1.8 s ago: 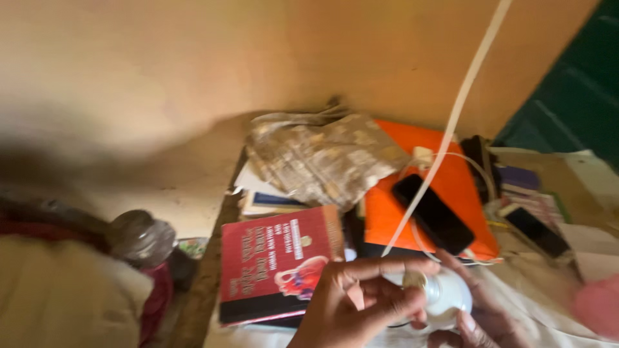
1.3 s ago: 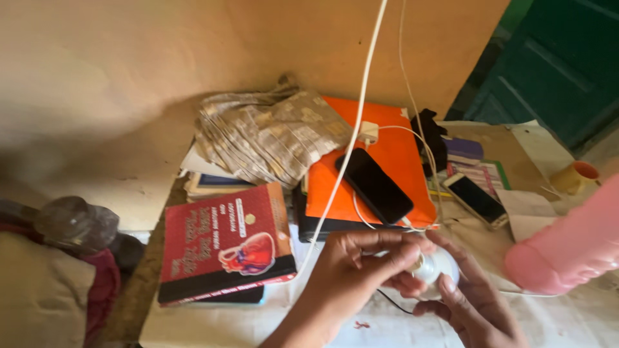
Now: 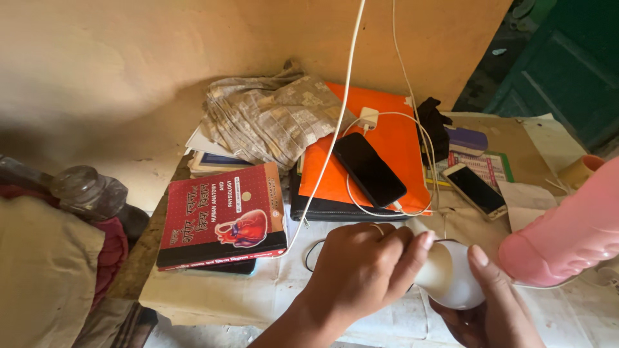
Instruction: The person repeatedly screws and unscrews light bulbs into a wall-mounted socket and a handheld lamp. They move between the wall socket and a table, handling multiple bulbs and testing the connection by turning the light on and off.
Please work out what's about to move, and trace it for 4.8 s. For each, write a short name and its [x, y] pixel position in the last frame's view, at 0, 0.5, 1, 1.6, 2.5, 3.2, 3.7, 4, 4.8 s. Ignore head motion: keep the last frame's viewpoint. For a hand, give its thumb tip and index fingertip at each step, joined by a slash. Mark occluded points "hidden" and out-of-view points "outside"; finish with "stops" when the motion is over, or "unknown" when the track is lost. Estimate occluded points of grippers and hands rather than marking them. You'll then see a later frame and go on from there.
white LED bulb with metal cap: [449, 274] [443, 242] [432, 250] [432, 245] [392, 212] [434, 180] outside hidden hidden
left hand: [428, 243]/[407, 254] [441, 254]/[428, 251] [433, 280]/[431, 228] [456, 300]/[455, 239] [387, 183]/[407, 205] [396, 142]/[416, 181] unknown
right hand: [479, 249]/[444, 249] [449, 261]/[451, 193] [444, 257]/[426, 214] [468, 243]/[447, 215] [472, 245]/[465, 227] [422, 223]/[448, 119] unknown

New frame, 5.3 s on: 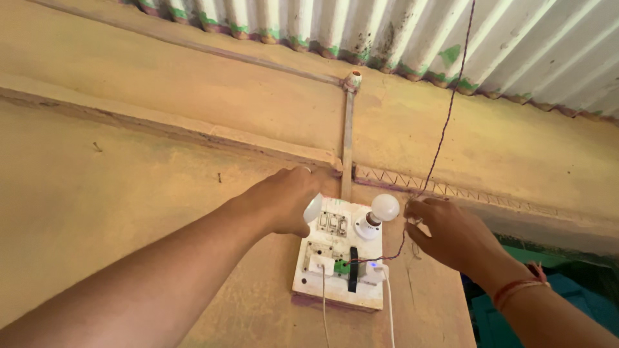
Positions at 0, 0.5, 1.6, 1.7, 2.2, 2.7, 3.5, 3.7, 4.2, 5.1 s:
white LED bulb with metal cap: [309, 207] [322, 204] [326, 196] [327, 196] [324, 214] [290, 231] [284, 232] [283, 233] stops
small round frosted bulb: [384, 208] [384, 208] [384, 208] [384, 208] [366, 199] [367, 197] [362, 202] stops
left hand: [300, 235]/[314, 187] [336, 245]/[331, 204] [326, 213]/[331, 176] [327, 213]/[331, 177] [327, 229]/[327, 197] [313, 256]/[319, 229] [312, 255]/[309, 224] stops
right hand: [407, 225]/[408, 216] [391, 259]/[394, 258] [387, 210]/[394, 207] [380, 210]/[387, 202] [364, 215]/[368, 192] [366, 214]/[370, 190] [369, 220]/[369, 191] [365, 212]/[377, 188] [370, 214]/[374, 190] [372, 219]/[376, 194]

